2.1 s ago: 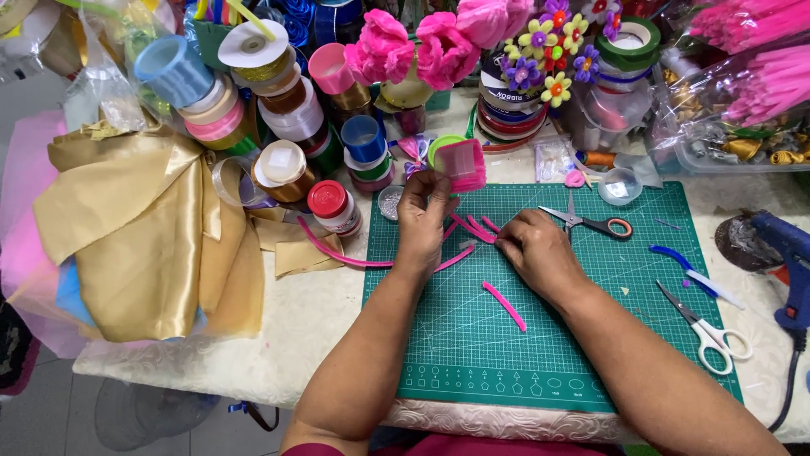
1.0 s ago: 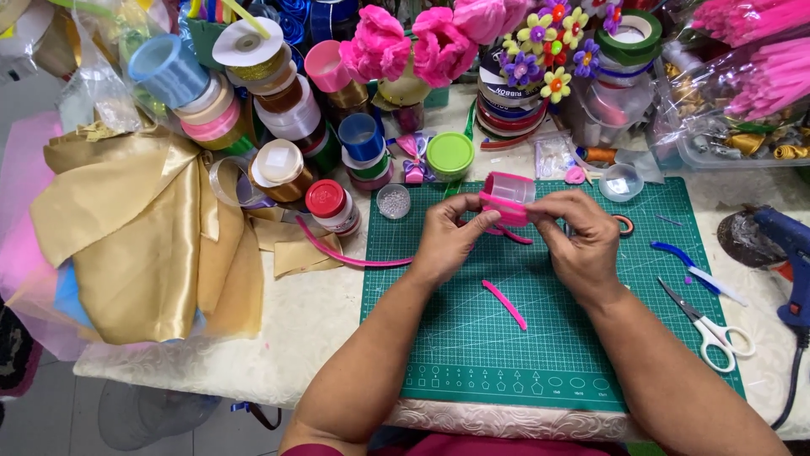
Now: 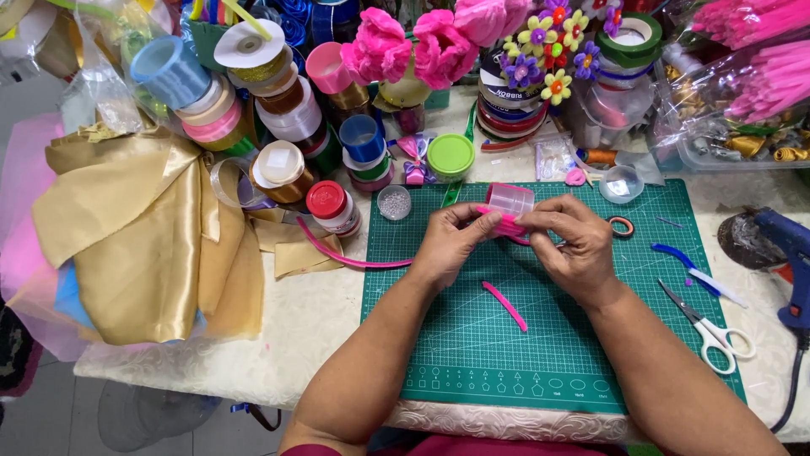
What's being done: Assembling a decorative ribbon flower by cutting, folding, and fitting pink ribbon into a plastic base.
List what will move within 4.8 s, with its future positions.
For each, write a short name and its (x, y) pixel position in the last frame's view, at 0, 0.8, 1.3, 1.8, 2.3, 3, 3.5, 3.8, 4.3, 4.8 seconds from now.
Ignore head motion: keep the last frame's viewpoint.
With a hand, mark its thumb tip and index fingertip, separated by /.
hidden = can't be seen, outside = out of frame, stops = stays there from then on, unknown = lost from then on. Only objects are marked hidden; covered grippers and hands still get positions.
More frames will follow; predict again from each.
clear plastic cup with pink trim: (509, 206) (505, 200) (508, 190) (510, 193) (516, 198) (519, 194) (521, 197) (521, 197) (511, 200) (488, 186)
short pink pipe cleaner: (520, 241) (520, 241) (520, 241) (520, 241) (520, 241) (520, 241) (520, 241) (520, 241) (520, 241) (496, 227)
left hand: (504, 212)/(502, 208) (499, 210)/(500, 209) (509, 216)/(505, 213) (510, 224)/(505, 216) (514, 221)/(511, 216) (498, 208)/(501, 207) (494, 204)/(487, 202) (492, 206)/(494, 201) (492, 209)/(495, 211) (483, 197)/(482, 199)
right hand: (532, 223)/(520, 222) (526, 217)/(537, 208) (535, 205)/(542, 204) (536, 210)/(540, 203) (530, 216)/(528, 215) (528, 215)/(526, 219) (528, 216)/(530, 222) (527, 217)/(533, 224) (515, 218)/(518, 222) (510, 229)/(516, 216)

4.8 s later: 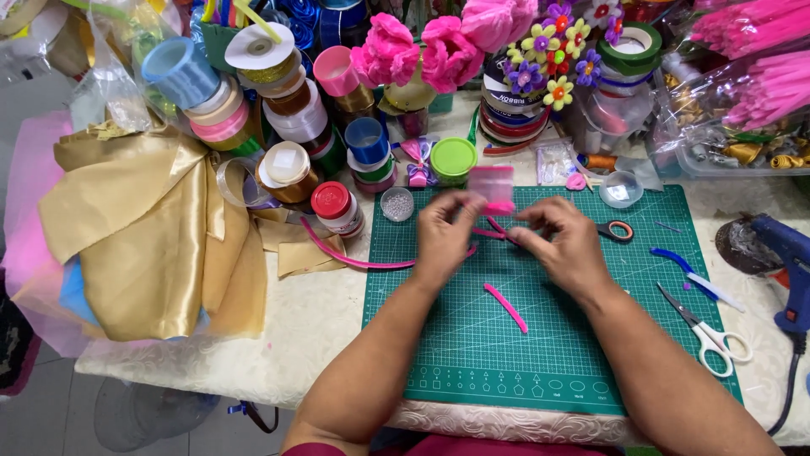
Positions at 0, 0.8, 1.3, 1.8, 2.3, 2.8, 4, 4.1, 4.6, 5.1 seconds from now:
clear plastic cup with pink trim: (491, 189) (505, 206) (504, 207) (501, 205) (504, 208) (508, 199) (520, 202) (521, 201) (538, 193) (536, 197)
short pink pipe cleaner: (499, 229) (499, 217) (497, 218) (500, 218) (500, 219) (507, 216) (512, 220) (513, 220) (519, 210) (513, 213)
left hand: (485, 200)/(485, 202) (509, 226)/(504, 214) (507, 225)/(504, 216) (500, 210)/(498, 210) (506, 222)/(502, 218) (510, 219)/(507, 218) (505, 214)/(518, 216) (501, 212)/(519, 213) (506, 222)/(506, 199) (502, 219)/(499, 202)
right hand: (512, 231)/(518, 219) (527, 217)/(522, 218) (522, 223)/(511, 222) (521, 224)/(523, 213) (519, 229)/(528, 213) (529, 212)/(538, 212) (528, 216)/(524, 223) (530, 214)/(526, 223) (539, 210)/(544, 222) (533, 217)/(538, 226)

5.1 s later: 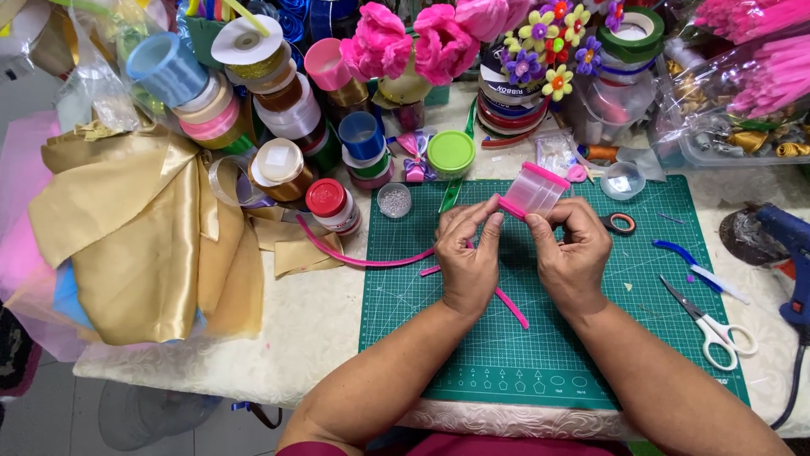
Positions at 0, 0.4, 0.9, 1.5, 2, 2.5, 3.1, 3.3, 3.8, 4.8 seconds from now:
clear plastic cup with pink trim: (534, 191) (530, 196) (518, 197) (516, 199) (420, 160) (483, 185) (501, 197) (495, 194) (498, 195) (492, 193)
short pink pipe cleaner: (509, 303) (509, 303) (509, 303) (509, 303) (510, 301) (533, 202) (555, 201) (560, 208) (558, 210) (573, 209)
left hand: (500, 214)/(496, 197) (498, 208)/(499, 198) (500, 210)/(501, 211) (504, 211)/(502, 214) (412, 169)/(419, 170) (477, 188)/(480, 188) (498, 206)/(500, 198) stops
right hand: (532, 211)/(537, 221) (530, 215)/(535, 224) (527, 210)/(528, 217) (524, 210)/(527, 218) (502, 297)/(514, 296) (543, 208)/(533, 206) (533, 216)/(531, 199) (532, 206)/(530, 206) (514, 222)/(537, 201) (531, 204)/(531, 196)

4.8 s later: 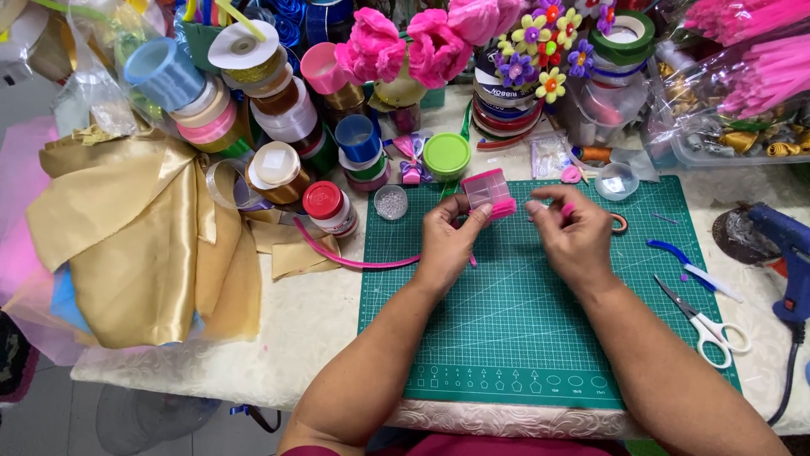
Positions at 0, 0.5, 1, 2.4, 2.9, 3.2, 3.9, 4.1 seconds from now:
clear plastic cup with pink trim: (487, 194) (490, 193) (508, 209) (499, 202) stops
short pink pipe cleaner: (567, 209) (565, 180) (504, 213) (494, 213) (495, 213) (496, 213) (503, 217) (505, 216)
left hand: (493, 203)/(491, 200) (496, 211)/(486, 196) (511, 220)/(507, 211) (502, 223)/(495, 201) (495, 209)/(496, 201) stops
right hand: (527, 204)/(526, 197) (567, 195)/(544, 193) (515, 216)/(515, 199) (529, 208)/(513, 213) (528, 212)/(511, 217) (526, 214)/(511, 216) (528, 213)/(529, 200) (530, 212)/(533, 200)

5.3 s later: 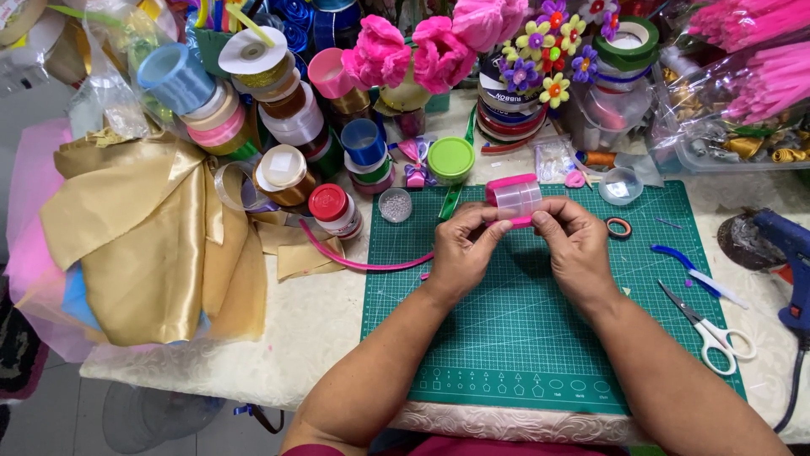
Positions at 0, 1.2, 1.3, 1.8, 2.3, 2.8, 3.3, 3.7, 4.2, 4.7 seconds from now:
clear plastic cup with pink trim: (515, 199) (524, 203) (525, 201) (515, 199) (439, 165) (492, 196) (509, 207) stops
short pink pipe cleaner: hidden hidden hidden hidden (468, 238) (534, 196) (499, 219) (502, 216) stops
left hand: (514, 222)/(515, 214) (494, 211)/(490, 205) (495, 213)/(494, 206) (509, 218)/(505, 220) (427, 174)/(431, 181) (485, 204)/(487, 201) (515, 235)/(508, 213) (500, 212)/(502, 208) stops
right hand: (534, 214)/(527, 214) (524, 223)/(529, 233) (523, 223)/(530, 231) (524, 217)/(526, 222) (476, 259)/(475, 241) (550, 202)/(541, 197) (523, 220)/(516, 219) (528, 215)/(527, 210) (525, 219)/(525, 218) (525, 220)/(525, 219)

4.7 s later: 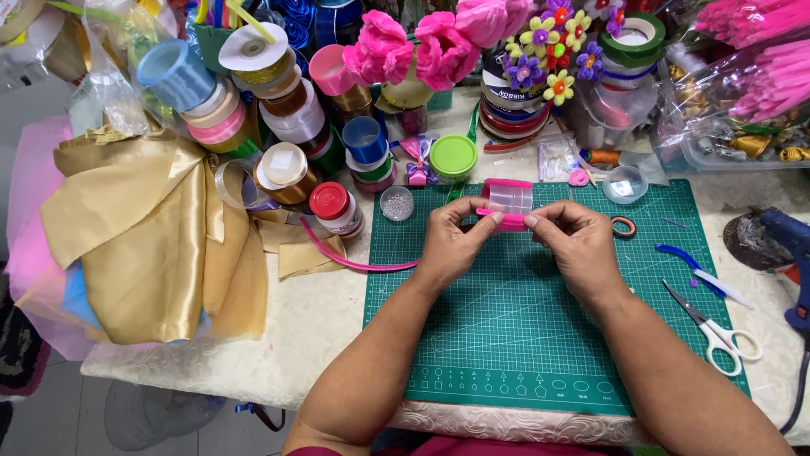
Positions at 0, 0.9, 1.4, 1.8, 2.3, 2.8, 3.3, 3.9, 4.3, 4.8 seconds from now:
clear plastic cup with pink trim: (508, 203) (516, 198) (520, 199) (518, 198) (527, 198) (526, 199) (521, 200) (513, 202) (509, 202) (418, 171)
short pink pipe cleaner: (426, 275) (426, 275) (426, 275) (426, 275) (426, 275) (426, 275) (426, 275) (432, 272) (437, 270) (442, 268)
left hand: (502, 214)/(503, 206) (512, 218)/(512, 210) (513, 220)/(514, 211) (513, 221)/(514, 212) (499, 210)/(493, 197) (494, 208)/(491, 202) (507, 214)/(500, 207) (503, 214)/(470, 165) (499, 215)/(474, 169) (407, 168)/(394, 151)
right hand: (526, 218)/(526, 217) (541, 208)/(546, 207) (537, 216)/(537, 209) (530, 217)/(531, 216) (533, 214)/(534, 219) (527, 221)/(531, 227) (529, 217)/(529, 224) (524, 220)/(523, 224) (520, 216)/(517, 219) (463, 265)/(466, 263)

